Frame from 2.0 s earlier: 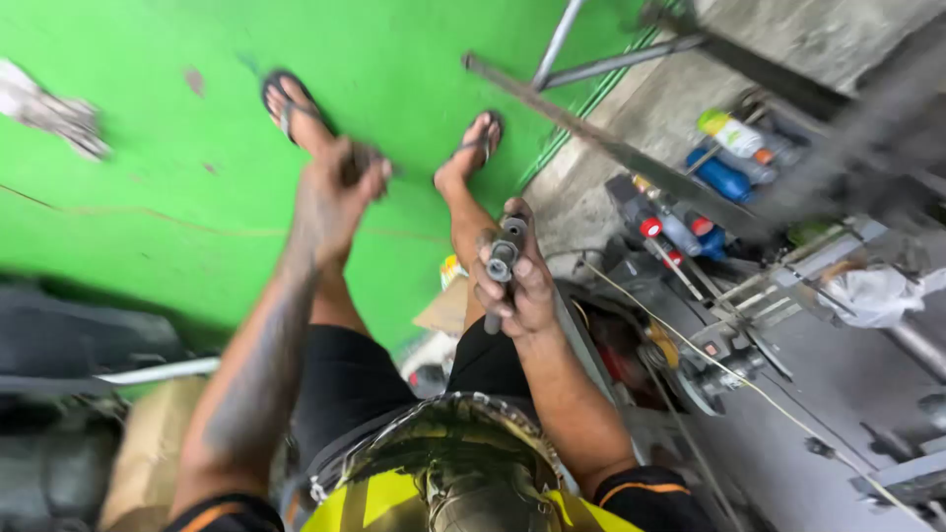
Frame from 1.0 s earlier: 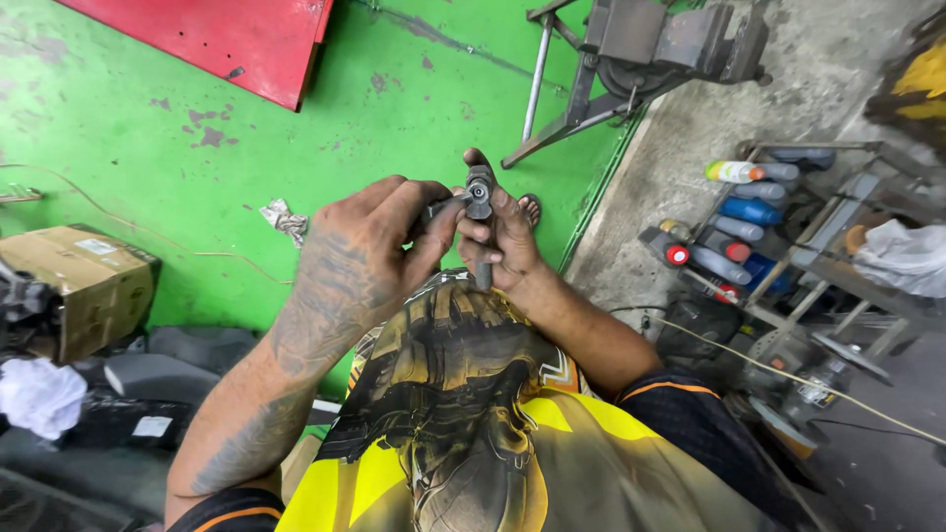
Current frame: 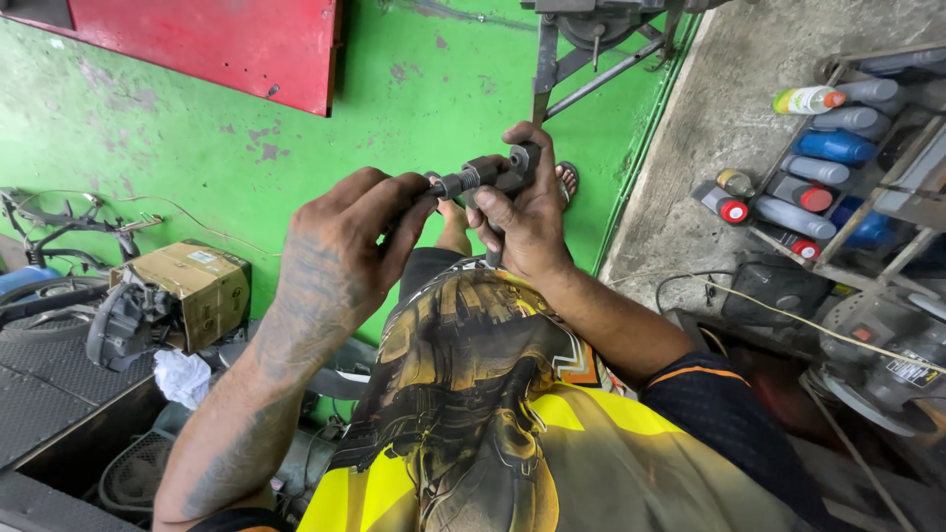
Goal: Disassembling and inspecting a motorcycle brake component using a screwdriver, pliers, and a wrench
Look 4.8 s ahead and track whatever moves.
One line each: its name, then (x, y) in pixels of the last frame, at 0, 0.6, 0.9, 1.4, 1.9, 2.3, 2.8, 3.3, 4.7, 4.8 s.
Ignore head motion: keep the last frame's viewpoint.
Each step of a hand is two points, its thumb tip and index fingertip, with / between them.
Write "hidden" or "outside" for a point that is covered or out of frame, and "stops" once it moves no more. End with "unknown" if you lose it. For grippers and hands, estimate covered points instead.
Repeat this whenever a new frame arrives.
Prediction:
dark steel chain breaker body with handle: (504, 171) (513, 174) (522, 171) (537, 170) (535, 170) (551, 183) (499, 185) (323, 154) outside outside
hollow threaded hex bolt: (454, 183) (484, 176) (488, 175) (483, 181) (487, 180) (492, 192) (432, 194) (284, 167) outside outside
slim dark push-pin screw: (420, 195) (466, 189) (491, 185) (467, 191) (468, 191) (466, 201) (384, 208) (205, 183) outside outside
left hand: (428, 201)/(428, 195) (462, 188)/(488, 199) (501, 193)/(504, 175) (474, 190)/(460, 198) (473, 204)/(445, 189) (455, 197)/(438, 230) (381, 210)/(384, 218) (189, 219)/(218, 177) outside outside
right hand: (481, 191)/(513, 141) (508, 183)/(512, 152) (517, 183)/(522, 146) (515, 189)/(543, 141) (520, 185)/(541, 144) (520, 203)/(565, 151) (456, 210)/(517, 150) (298, 177)/(336, 127) outside outside

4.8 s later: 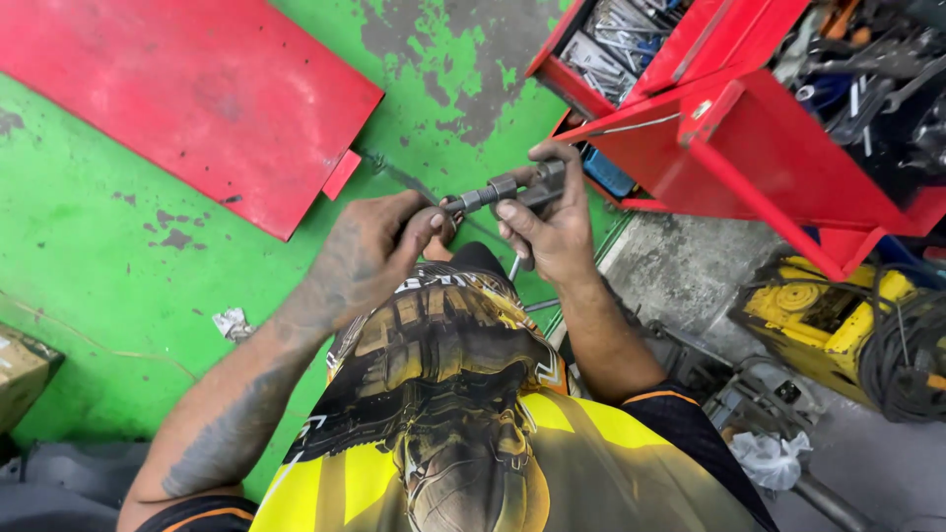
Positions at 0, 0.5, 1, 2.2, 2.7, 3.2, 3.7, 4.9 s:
dark steel chain breaker body with handle: (531, 186) (617, 100) outside outside (824, 132) (912, 97) outside (930, 34)
hollow threaded hex bolt: (476, 199) (564, 101) outside outside (841, 61) (910, 38) outside hidden
slim dark push-pin screw: (449, 208) (543, 91) outside hidden hidden hidden hidden hidden
left hand: (442, 217)/(429, 236) (539, 103)/(528, 87) outside outside (881, 55)/(887, 37) (920, 40)/(894, 45) outside/(903, 31) outside
right hand: (503, 202)/(542, 155) (588, 110)/(628, 78) outside (814, 124)/(861, 100) (823, 109)/(823, 103) (891, 68)/(921, 64) (926, 2)/outside (935, 62)/outside

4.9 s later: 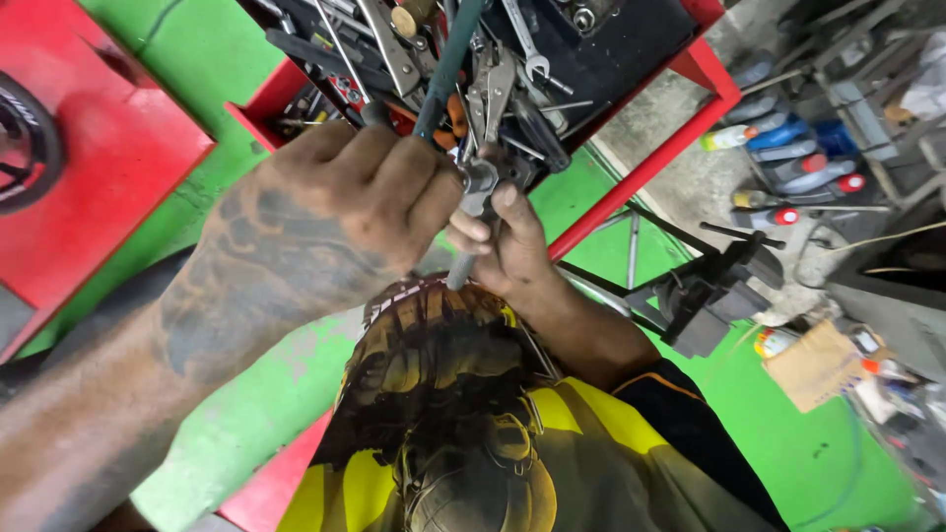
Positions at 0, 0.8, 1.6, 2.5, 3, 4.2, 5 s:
dark steel chain breaker body with handle: (476, 195) (442, 211) (431, 188) (445, 200) (455, 195) (544, 206) (540, 210)
hollow threaded hex bolt: hidden hidden hidden (450, 181) (454, 194) (513, 211) (496, 223)
slim dark push-pin screw: hidden hidden (415, 151) (349, 169) (391, 172) (497, 202) (500, 211)
left hand: (441, 182)/(398, 204) (481, 154)/(373, 178) (416, 166)/(401, 151) (363, 185)/(345, 163) (400, 189)/(397, 163) (517, 218)/(460, 231) (510, 234)/(491, 199)
right hand: (507, 195)/(480, 159) (464, 176)/(428, 146) (453, 177)/(429, 147) (470, 180)/(421, 157) (479, 190)/(443, 197) (550, 219)/(545, 182) (541, 221)/(539, 193)

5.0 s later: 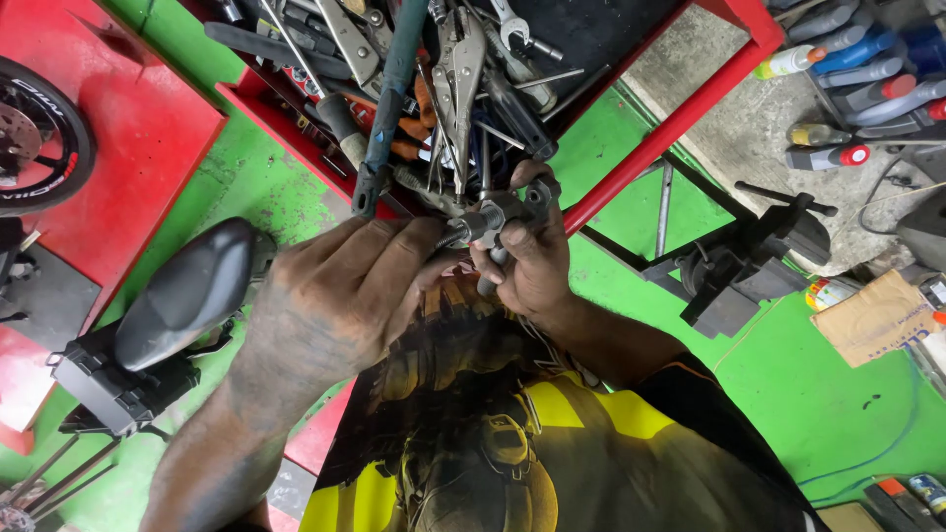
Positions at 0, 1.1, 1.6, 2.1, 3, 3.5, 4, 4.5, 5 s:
dark steel chain breaker body with handle: (513, 211) (497, 224) (400, 283) (359, 287) (485, 90) (415, 121) (354, 149) (481, 223) (538, 207)
hollow threaded hex bolt: (464, 229) (429, 236) (345, 254) (335, 255) (432, 133) (428, 168) (425, 202) (421, 236) (467, 214)
slim dark push-pin screw: (442, 241) (380, 249) (336, 242) hidden hidden hidden hidden (391, 247) (435, 222)
left hand: (454, 267)/(432, 226) (398, 259)/(375, 268) (338, 257)/(367, 247) (340, 251)/(370, 235) (395, 194)/(410, 165) (330, 156)/(295, 117) (321, 195)/(342, 176) (424, 263)/(415, 228) (474, 232)/(457, 199)
right hand: (510, 229)/(514, 188) (463, 247)/(499, 203) (375, 302)/(375, 220) (349, 298)/(293, 227) (455, 126)/(456, 98) unknown

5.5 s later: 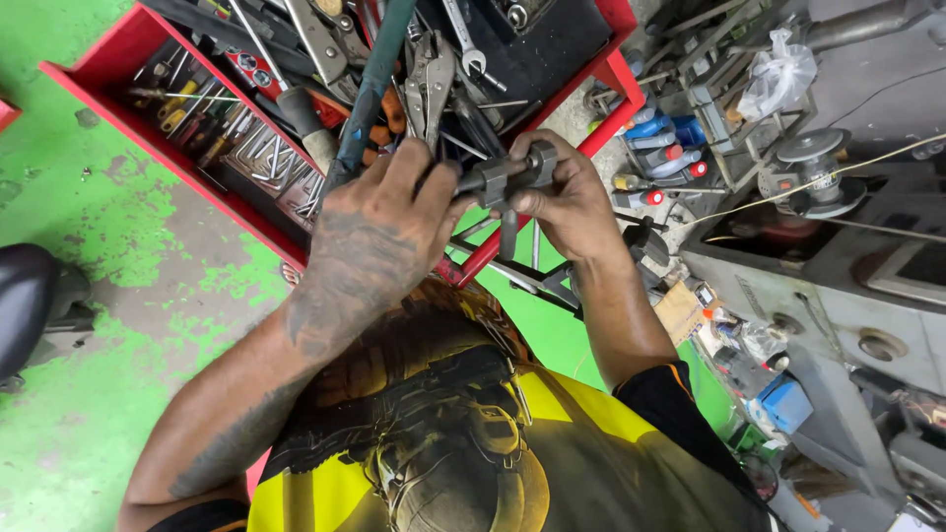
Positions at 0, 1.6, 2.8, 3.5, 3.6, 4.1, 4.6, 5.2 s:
dark steel chain breaker body with handle: (514, 177) (438, 124) hidden hidden (423, 57) stops
hollow threaded hex bolt: (464, 185) hidden hidden (288, 253) (310, 259) (308, 271) (328, 244) (287, 304)
slim dark push-pin screw: hidden hidden hidden (252, 253) (276, 257) (271, 253) (266, 247) (281, 253)
left hand: (472, 196)/(451, 179) (400, 105)/(418, 54) (305, 198)/(322, 144) (296, 268)/(280, 235) (311, 279)/(299, 240) (302, 277)/(310, 245) (265, 249)/(292, 227) (269, 257)/(307, 240)
right hand: (498, 207)/(510, 162) (396, 89)/(396, 29) (322, 35)/outside (367, 195)/(355, 115) (349, 295)/(324, 217) (305, 297)/(285, 280) (325, 285)/(343, 235) (274, 330)/(275, 302)

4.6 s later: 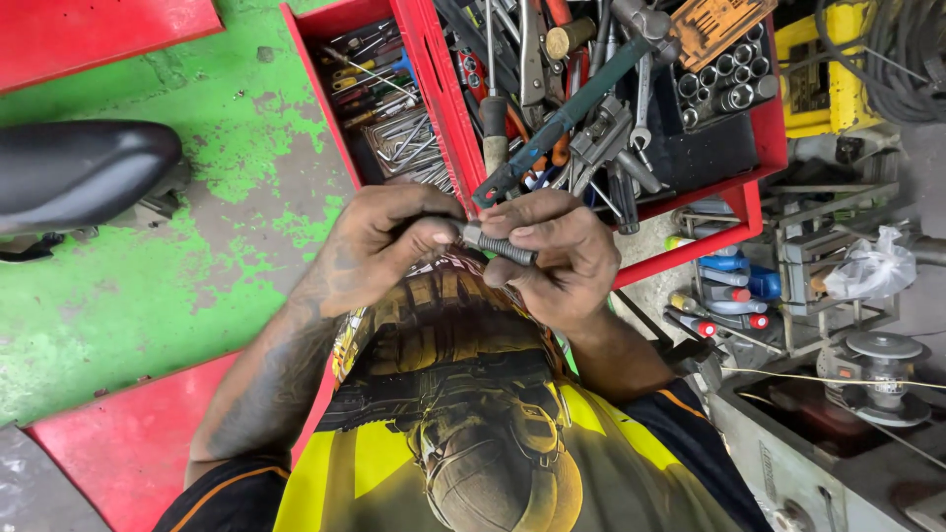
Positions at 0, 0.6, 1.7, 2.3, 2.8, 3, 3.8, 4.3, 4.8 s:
hollow threaded hex bolt: (498, 245) (464, 278) (448, 209) (444, 205) hidden hidden hidden (461, 201) (613, 266)
slim dark push-pin screw: (448, 226) (443, 235) (427, 208) (439, 205) (449, 212) (448, 210) (444, 192) (397, 152) (512, 73)
left hand: (451, 227)/(471, 219) (439, 234)/(462, 234) (414, 212)/(417, 204) (416, 223)/(446, 192) (442, 225)/(461, 198) (468, 229)/(427, 205) (463, 209)/(454, 175) (414, 160)/(408, 145) (522, 81)/(528, 83)
right hand: (481, 276)/(515, 244) (442, 293)/(458, 271) (454, 218)/(440, 194) (440, 222)/(447, 181) (437, 227)/(451, 188) (439, 219)/(457, 190) (439, 207)/(452, 178) (445, 219)/(459, 185) (602, 262)/(616, 249)

